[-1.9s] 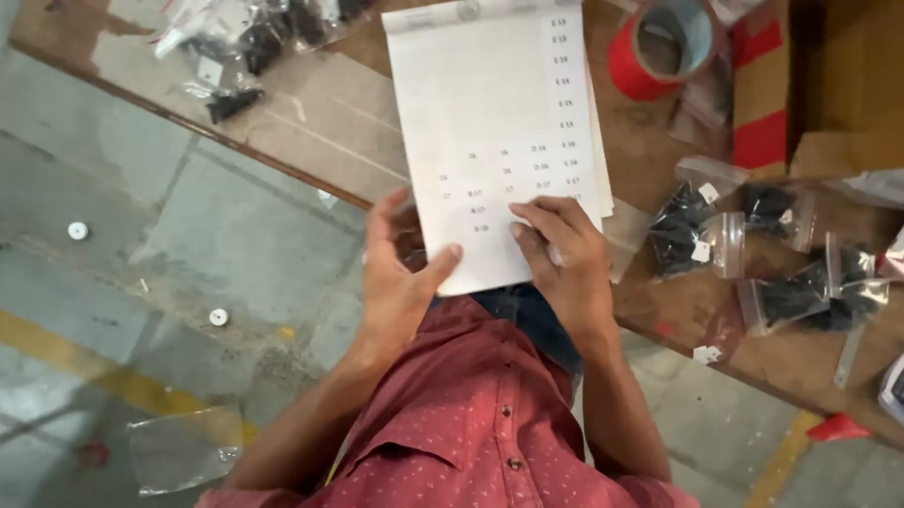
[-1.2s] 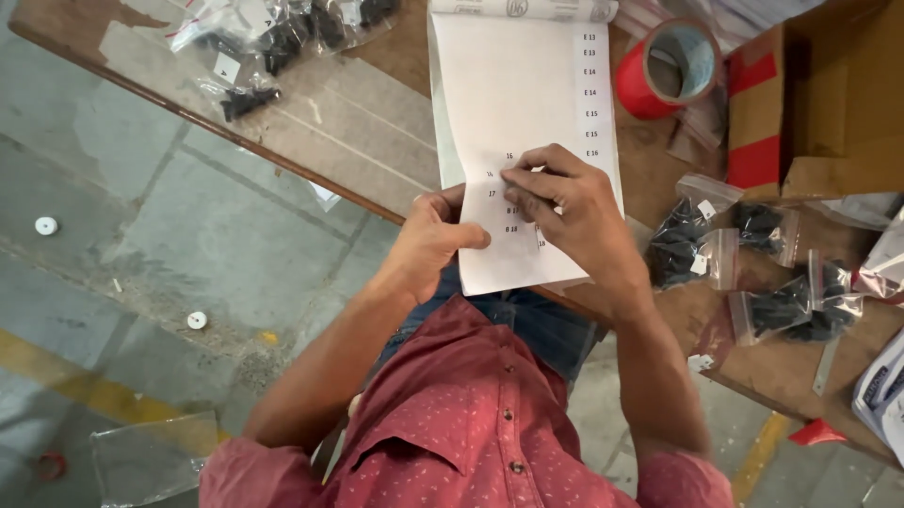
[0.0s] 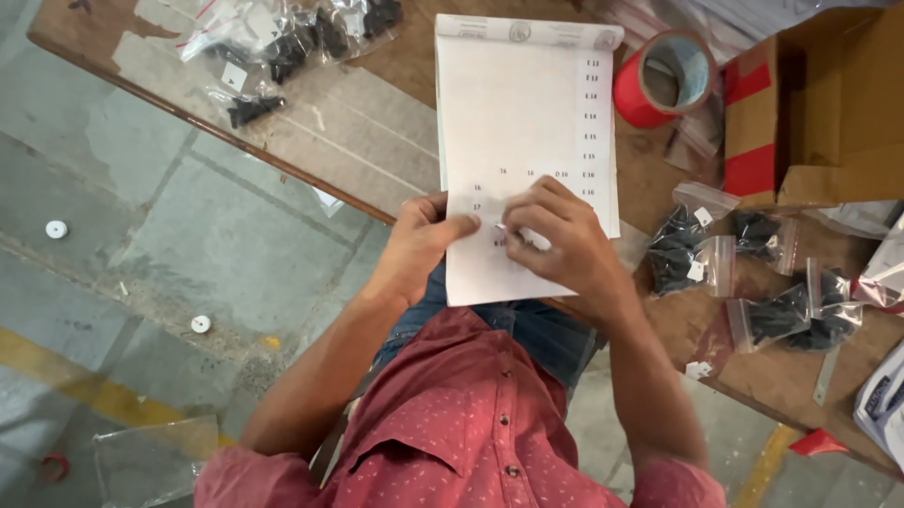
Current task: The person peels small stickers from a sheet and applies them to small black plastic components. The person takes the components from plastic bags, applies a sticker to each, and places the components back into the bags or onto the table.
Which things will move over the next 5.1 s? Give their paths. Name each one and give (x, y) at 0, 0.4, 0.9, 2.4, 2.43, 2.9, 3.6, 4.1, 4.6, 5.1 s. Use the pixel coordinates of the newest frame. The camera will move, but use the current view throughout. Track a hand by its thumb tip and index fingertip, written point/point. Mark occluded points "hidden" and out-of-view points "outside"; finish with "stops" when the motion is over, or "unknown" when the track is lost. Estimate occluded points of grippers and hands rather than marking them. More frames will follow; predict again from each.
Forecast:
pad of white sticker sheets: (527, 158) (538, 123) stops
zip bag of black components: (770, 317) (770, 317) (770, 317) (770, 317) (770, 317) (765, 301) (747, 326) (775, 313) (750, 303) (736, 303)
small white sticker: (501, 227) (511, 216) (545, 221) (663, 362) (666, 364) (696, 397) (703, 413) (742, 375) (723, 314) (722, 314)
left hand: (475, 221)/(488, 209) (504, 230)/(495, 188) (540, 220)/(539, 193) (679, 360)/(686, 341) (683, 362)/(690, 343) (741, 322)/(792, 275) (710, 338)/(753, 341) (799, 300)/(781, 296) (772, 287)/(752, 288) (761, 281)/(745, 285)
right hand: (505, 239)/(510, 230) (521, 227)/(547, 175) (557, 237)/(555, 230) (669, 377)/(677, 364) (672, 377)/(677, 367) (716, 410)/(715, 405) (724, 427)/(726, 421) (782, 397)/(772, 388) (759, 323)/(752, 328) (792, 325)/(796, 343)

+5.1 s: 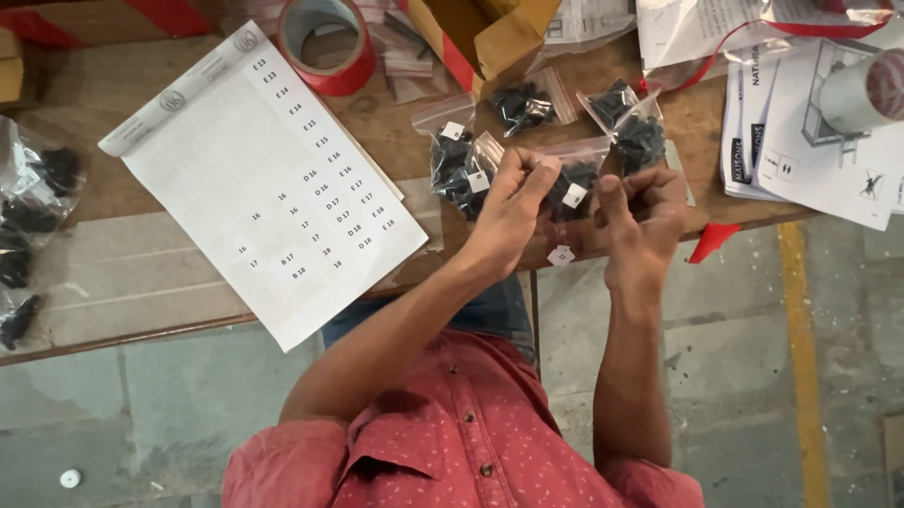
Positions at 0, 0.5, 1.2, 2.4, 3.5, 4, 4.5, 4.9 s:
pad of white sticker sheets: (268, 183) (268, 183) (270, 212) (246, 230) (265, 190) stops
zip bag of black components: (572, 181) (566, 178) (561, 206) stops
zip bag of black components: (530, 104) (530, 104) (530, 104) (530, 104) (530, 104) (537, 110) (539, 107) (548, 136)
small white sticker: hidden hidden (286, 283) (287, 295) (404, 270) (546, 307) (587, 306) (599, 200)
left hand: (551, 160)/(550, 168) (539, 165)/(540, 156) (283, 331)/(220, 324) (280, 341)/(182, 287) (321, 281)/(295, 248) (549, 133)/(559, 116) (535, 129)/(542, 98) (529, 114)/(545, 119)
right hand: (601, 178)/(625, 186) (582, 167)/(581, 175) (387, 256)/(379, 239) (288, 303)/(275, 291) (412, 267)/(404, 253) (556, 306)/(557, 295) (597, 304)/(599, 292) (605, 194)/(603, 187)

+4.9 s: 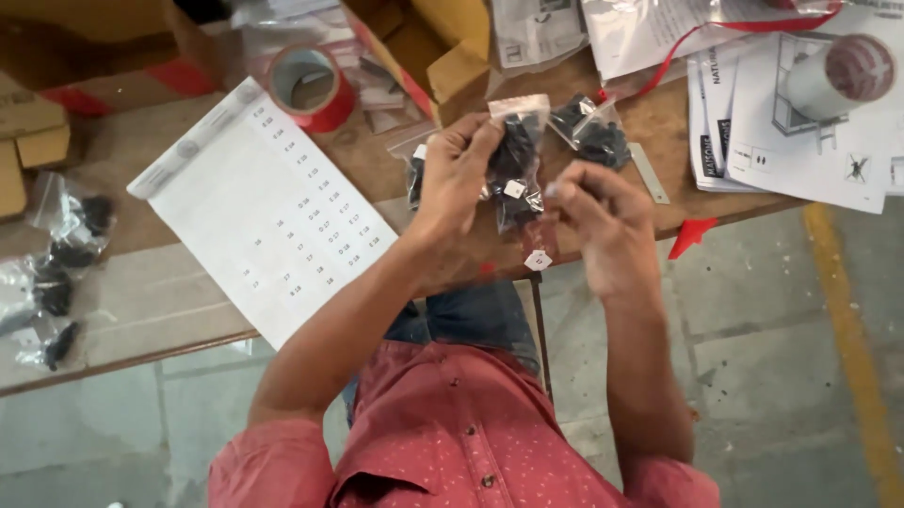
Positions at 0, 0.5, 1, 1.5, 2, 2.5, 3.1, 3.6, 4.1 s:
pad of white sticker sheets: (266, 212) (266, 212) (266, 212) (266, 212) (266, 212) (298, 228) (298, 220) (301, 223) (306, 227)
zip bag of black components: (516, 141) (520, 127) (527, 124) (517, 136) (510, 143) (562, 148) (506, 145) stops
small white sticker: (552, 190) (540, 163) (526, 132) (518, 143) (510, 153) (560, 152) (535, 147) (509, 142) (509, 142)
left hand: (495, 123)/(513, 127) (490, 107)/(513, 109) (490, 98)/(514, 101) (480, 112)/(505, 117) (477, 119)/(503, 120) (389, 302)/(366, 267) (330, 334)/(324, 317) (340, 334)/(324, 327) (313, 321)/(250, 306)
right hand: (562, 186)/(560, 180) (518, 130)/(553, 102) (539, 99)/(519, 81) (496, 137)/(509, 98) (534, 111)/(525, 109) (569, 120)/(564, 117) (521, 182)/(505, 167) (357, 301)/(344, 286) (328, 309)/(310, 295)

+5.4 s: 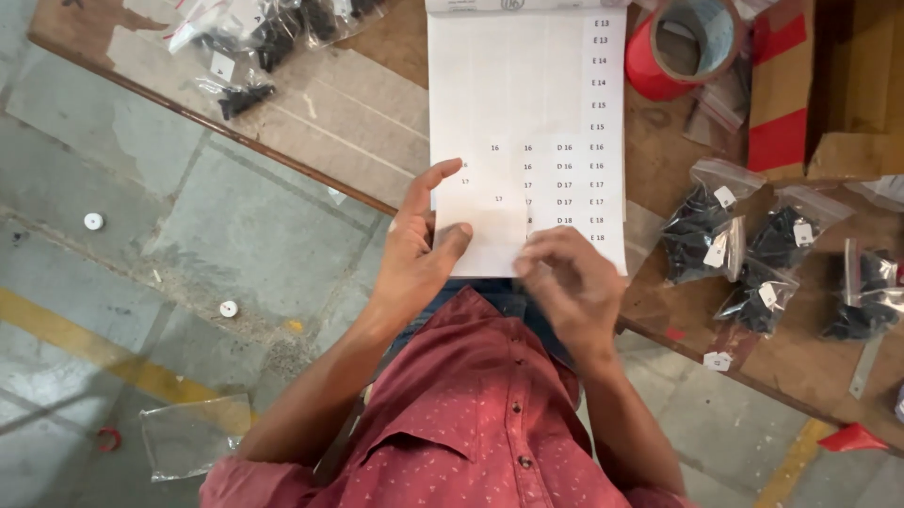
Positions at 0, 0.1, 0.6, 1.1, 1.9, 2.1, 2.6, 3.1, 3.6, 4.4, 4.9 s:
pad of white sticker sheets: (525, 133) (519, 131) (536, 97) stops
zip bag of black components: (860, 316) (860, 316) (860, 316) (860, 316) (860, 316) (860, 316) (860, 316) (860, 316) (860, 316) (839, 295) (845, 292)
small white sticker: (524, 262) (533, 247) (536, 238) (565, 234) (607, 227) (614, 231) (614, 235) (626, 247) (723, 340) (853, 301) hidden
left hand: (467, 230)/(458, 164) (461, 227)/(449, 169) (528, 230)/(494, 176) (522, 197)/(474, 156) (582, 221)/(571, 176) (589, 225)/(580, 179) (588, 228)/(584, 184) (602, 240)/(599, 196) (682, 330)/(700, 273) (650, 325)/(703, 272) (631, 322)/(695, 267)
right hand: (516, 269)/(524, 258) (536, 254)/(542, 242) (547, 249)/(572, 205) (572, 264)/(570, 259) (714, 379)/(724, 376) (698, 346)/(722, 342) (707, 362)/(715, 356) (707, 350)/(736, 361) (702, 346)/(725, 336) (853, 299)/(854, 297) (857, 299)/(862, 307)

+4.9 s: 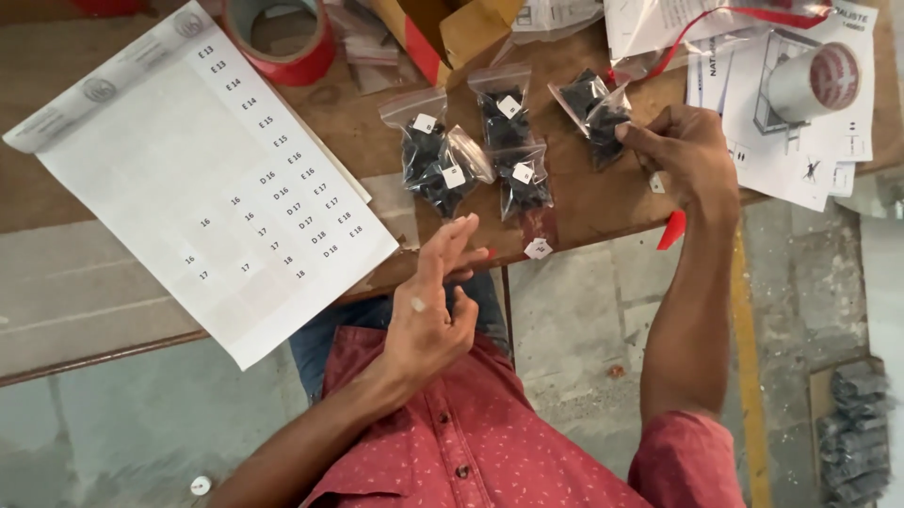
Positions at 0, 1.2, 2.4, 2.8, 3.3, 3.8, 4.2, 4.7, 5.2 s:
pad of white sticker sheets: (209, 181) (209, 181) (209, 181) (220, 201) (191, 200) (210, 201) (205, 205) (195, 208) (206, 216)
zip bag of black components: (609, 134) (617, 124) (483, 148) stops
small white sticker: hidden (630, 121) (489, 138) stops
left hand: (461, 293)/(460, 220) (450, 298)/(441, 224) (418, 313)/(399, 239) (301, 342)/(281, 314) (246, 337)/(222, 312) (247, 328)/(224, 314) (30, 299)/outside outside outside
right hand: (624, 130)/(634, 133) (635, 108)/(640, 112) (477, 174)/(466, 104) (460, 245)/(448, 207) (429, 279)/(414, 241) (420, 296)/(402, 259) (383, 313)/(361, 283) (315, 330)/(284, 297) (328, 326)/(286, 320)

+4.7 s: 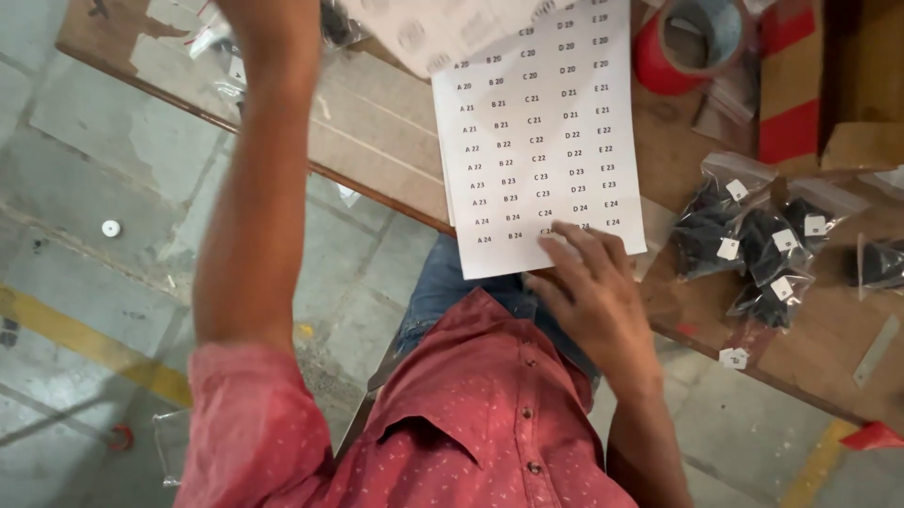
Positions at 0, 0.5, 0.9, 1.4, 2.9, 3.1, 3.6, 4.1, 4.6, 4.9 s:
pad of white sticker sheets: (534, 124) (527, 134) (536, 144) (524, 127) (557, 152) (562, 142) (553, 147) stops
metal cutter blade: (879, 351) (879, 351) (879, 351) (879, 351) (861, 362) (864, 361) (845, 355) (856, 345) (855, 345) (812, 364)
left hand: outside (358, 6)/(328, 7) (485, 265)/(472, 233) (521, 277)/(502, 248) (527, 288)/(563, 259) (538, 286)/(568, 258) (538, 285)/(569, 264) (528, 283)/(571, 266) (532, 285)/(573, 265) (538, 282)/(569, 267)
right hand: (535, 280)/(545, 238) (536, 283)/(519, 255) (556, 286)/(566, 270) (726, 390)/(732, 384) (832, 428)/(862, 408) (832, 412)/(858, 390) (793, 396)/(846, 376) (822, 409)/(866, 342) (818, 408)/(859, 343) (809, 416)/(828, 368)

